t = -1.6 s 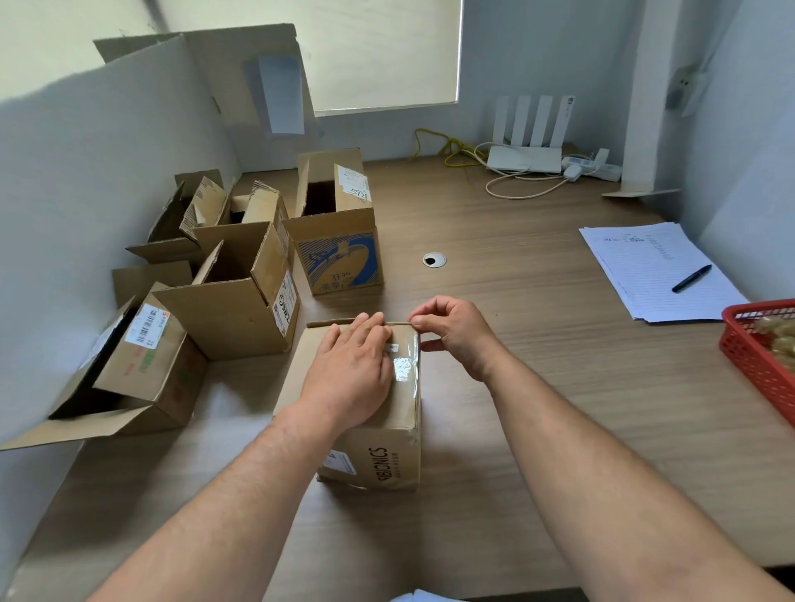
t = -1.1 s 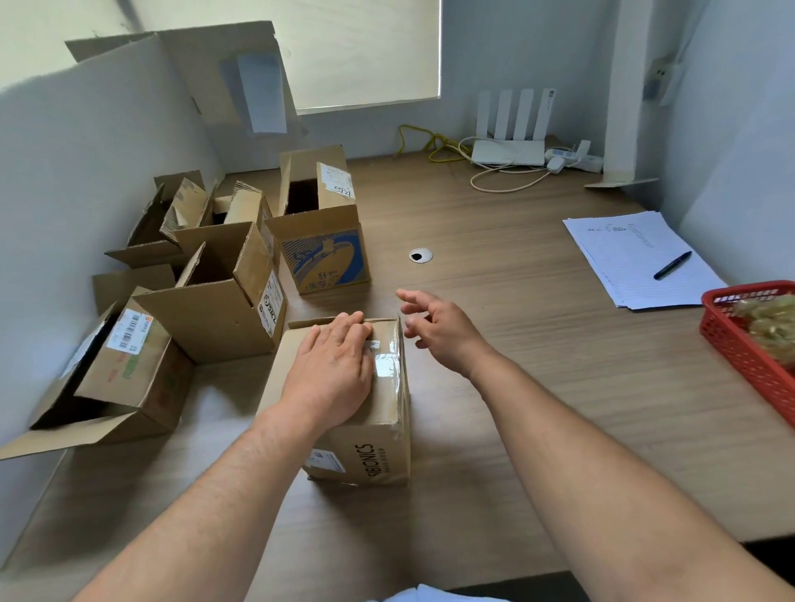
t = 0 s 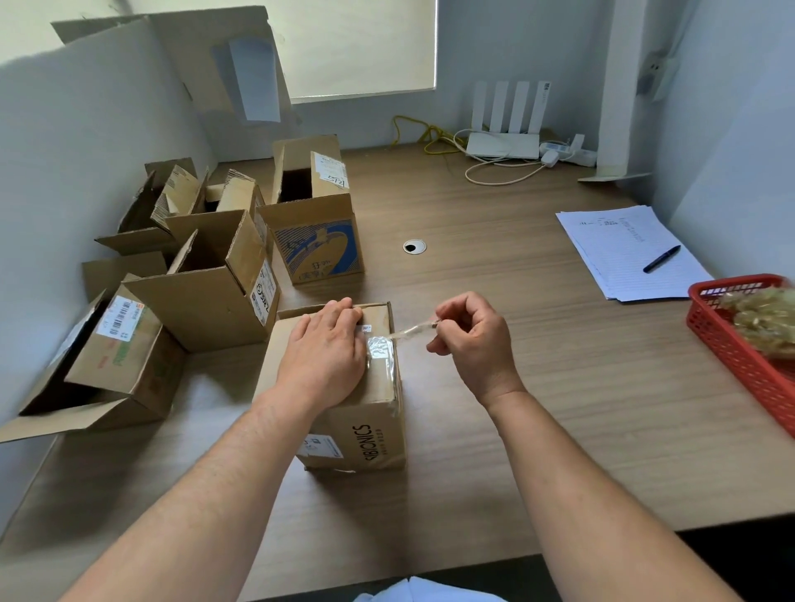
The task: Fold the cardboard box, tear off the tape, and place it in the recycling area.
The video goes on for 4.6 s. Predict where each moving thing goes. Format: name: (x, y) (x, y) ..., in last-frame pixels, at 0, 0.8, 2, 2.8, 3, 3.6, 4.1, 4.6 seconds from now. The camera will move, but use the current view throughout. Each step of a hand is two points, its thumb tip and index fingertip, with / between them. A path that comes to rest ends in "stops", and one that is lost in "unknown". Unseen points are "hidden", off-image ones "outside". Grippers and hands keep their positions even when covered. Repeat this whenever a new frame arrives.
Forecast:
crumpled strip of clear yellowish packing tape: (397, 338) (374, 345) (396, 322) (394, 315) (394, 315) (395, 322) (407, 330) (402, 332)
left hand: (362, 322)/(359, 296) (354, 333)/(356, 300) (384, 352)/(360, 291) (384, 350)/(359, 289) (382, 349)/(359, 289) (384, 395)/(368, 306) stops
right hand: (440, 323)/(436, 318) (373, 336)/(382, 337) (410, 354)/(416, 362) (404, 339)/(403, 325) (407, 329)/(413, 330) (377, 333)/(387, 323) (407, 319)/(398, 333) (408, 322)/(401, 330)

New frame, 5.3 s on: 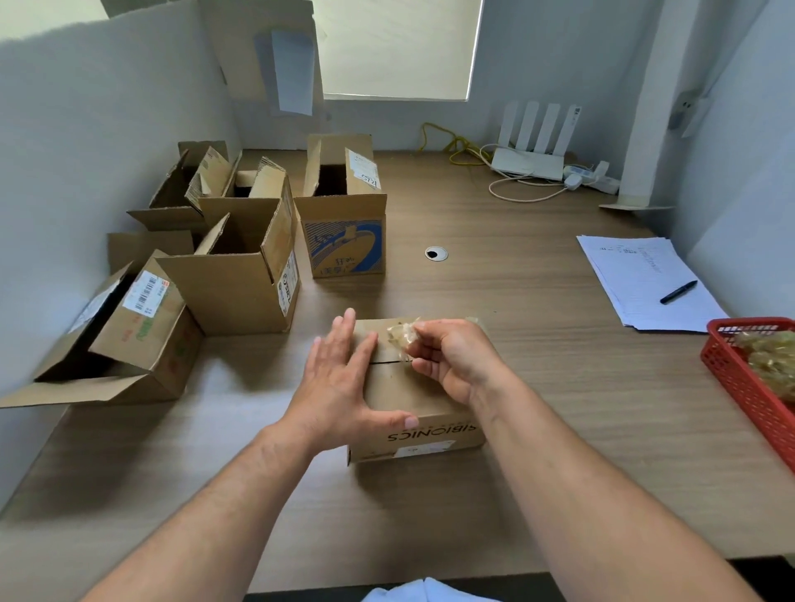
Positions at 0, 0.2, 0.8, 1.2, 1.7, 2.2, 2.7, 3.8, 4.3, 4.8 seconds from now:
brown SIBIONICS cardboard box: (414, 392) (423, 393) (435, 389) (436, 390) (437, 391) (419, 400) (417, 401) (413, 402) (405, 402) (398, 401)
crumpled strip of clear yellowish packing tape: (402, 336) (422, 353) (432, 360) (439, 365) (439, 364) (467, 360) (461, 363) (493, 362) (501, 355) (488, 367)
left hand: (418, 425)/(372, 324) (416, 430)/(377, 332) (422, 424)/(379, 333) (422, 423)/(380, 332) (424, 426)/(379, 334) (437, 434)/(398, 326) (440, 433)/(400, 329) (428, 437)/(400, 334) (451, 440)/(424, 332) (433, 431)/(418, 333)
right hand: (414, 328)/(410, 329) (449, 334)/(438, 337) (412, 371)/(414, 357) (439, 335)/(440, 326) (415, 370)/(436, 357) (454, 336)/(455, 318) (428, 353)/(446, 338) (484, 343)/(466, 345) (479, 341)/(470, 353) (489, 357)/(493, 352)

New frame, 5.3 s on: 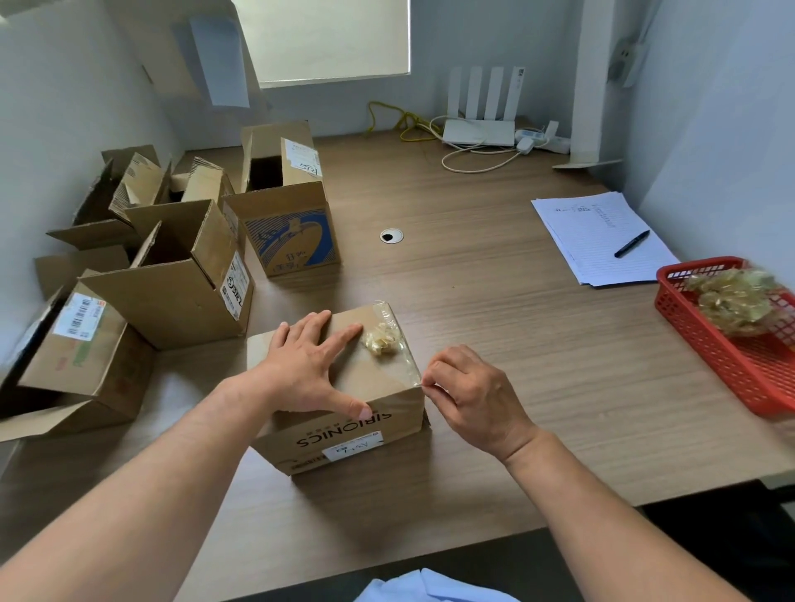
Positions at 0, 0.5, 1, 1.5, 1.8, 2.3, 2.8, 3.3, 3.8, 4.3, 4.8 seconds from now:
brown SIBIONICS cardboard box: (340, 390) (335, 411) (330, 418) (330, 415) (331, 416) (330, 418) (333, 414) (329, 417) (319, 407) stops
crumpled strip of clear yellowish packing tape: (381, 340) (381, 340) (377, 374) (375, 361) (370, 360) (368, 363) (374, 360) (375, 358) (376, 322) (348, 349) (358, 345)
left hand: (374, 411)/(362, 316) (362, 457)/(365, 343) (358, 473)/(368, 355) (353, 473)/(366, 354) (355, 476)/(366, 354) (353, 473)/(364, 353) (356, 471)/(369, 351) (354, 471)/(365, 352) (351, 444)/(343, 332) (353, 442)/(345, 331) (353, 433)/(344, 333)
right hand: (426, 380)/(431, 385) (415, 329)/(408, 326) (399, 335)/(394, 345) (394, 341)/(390, 344) (387, 331)/(387, 337) (387, 339)/(388, 337) (398, 329)/(403, 341) (403, 344)/(384, 334) (424, 304)/(417, 307) (360, 341)/(378, 337) (394, 322)/(399, 322)

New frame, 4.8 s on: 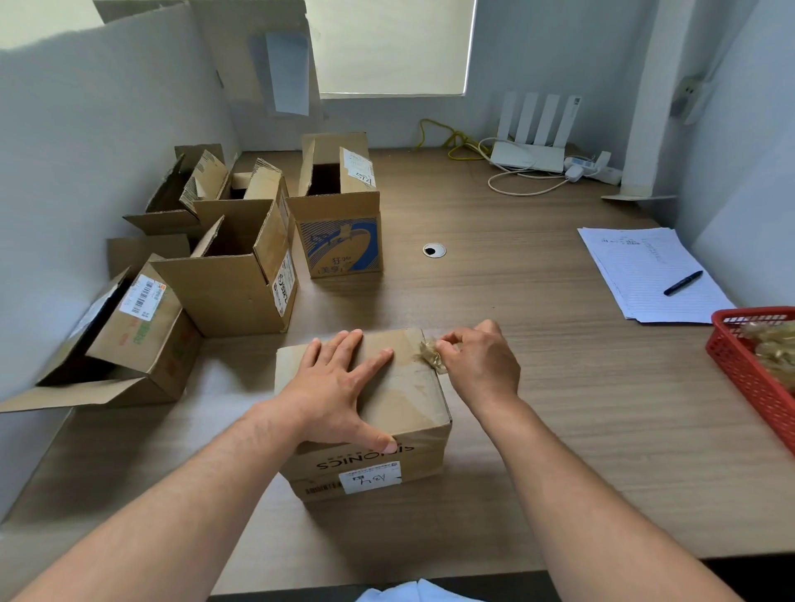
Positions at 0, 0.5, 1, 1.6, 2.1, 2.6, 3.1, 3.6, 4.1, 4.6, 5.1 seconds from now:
brown SIBIONICS cardboard box: (364, 413) (360, 413) (408, 416) (623, 392) (628, 384) (610, 392) (580, 402) (561, 405) (556, 390) (545, 378) (541, 386)
crumpled strip of clear yellowish packing tape: (432, 356) (433, 351) (519, 316) outside hidden hidden hidden hidden hidden hidden hidden
left hand: (395, 442)/(392, 342) (395, 441)/(390, 340) (457, 450)/(430, 339) (691, 423)/(617, 322) (690, 416)/(618, 318) (662, 428)/(621, 325) (616, 439)/(525, 338) (565, 428)/(451, 345) (571, 427)/(500, 373) (518, 390)/(492, 363) (563, 445)/(452, 353)
right hand: (443, 336)/(446, 337) (427, 352)/(429, 341) (536, 317)/(534, 301) outside (786, 326)/(777, 323) (697, 316)/(689, 291) (598, 382)/(599, 327) (601, 379)/(593, 329) (587, 311)/(568, 325) (576, 301)/(570, 314) (555, 354)/(591, 320)

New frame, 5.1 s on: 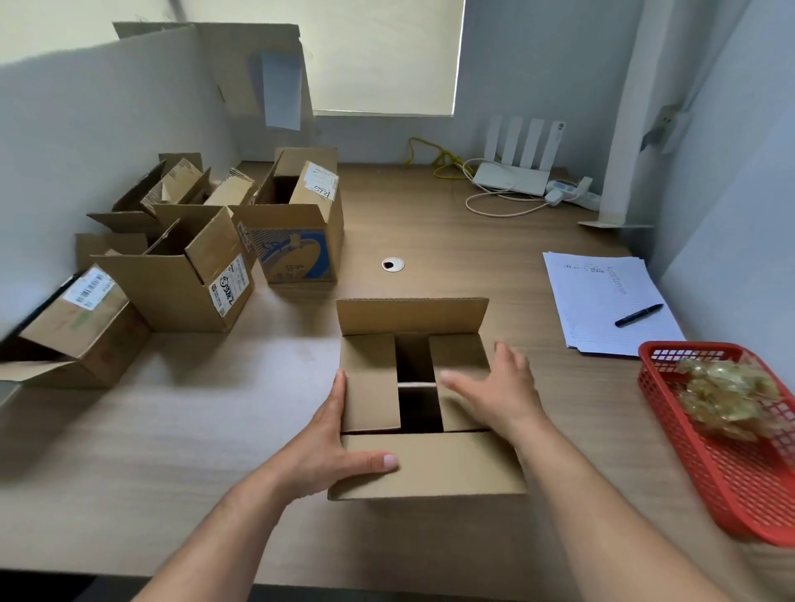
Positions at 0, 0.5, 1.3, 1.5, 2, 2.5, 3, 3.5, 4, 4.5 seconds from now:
brown SIBIONICS cardboard box: (420, 403) (432, 403) (426, 398) (428, 394) (441, 361) (437, 391) (379, 397) (380, 419) stops
left hand: (402, 462)/(341, 363) (420, 400)/(350, 347) (333, 369)/(345, 378) (357, 350)/(370, 374) (286, 293)/(345, 320) (329, 334)/(350, 357) (328, 392)/(324, 384) (356, 432)/(329, 387) (371, 450)/(339, 405) (331, 455)/(279, 434)
right hand: (442, 373)/(497, 343) (500, 365)/(487, 370) (517, 350)/(513, 368) (510, 336)/(500, 359) (570, 293)/(500, 319) (508, 364)/(484, 371) (428, 392)/(442, 365) (396, 443)/(394, 411) (382, 431)/(401, 393) (449, 435)/(492, 422)

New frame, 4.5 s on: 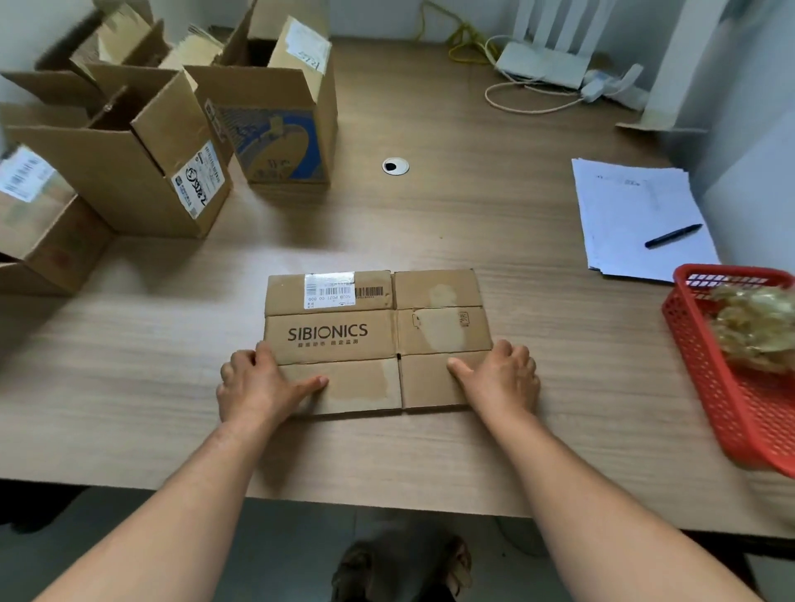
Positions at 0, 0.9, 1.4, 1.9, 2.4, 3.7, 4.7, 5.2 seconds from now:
brown SIBIONICS cardboard box: (378, 341) (754, 534) hidden hidden outside outside outside hidden
left hand: (324, 374)/(267, 350) (560, 454)/(514, 372) outside outside outside outside outside outside
right hand: (453, 357)/(501, 346) outside unknown

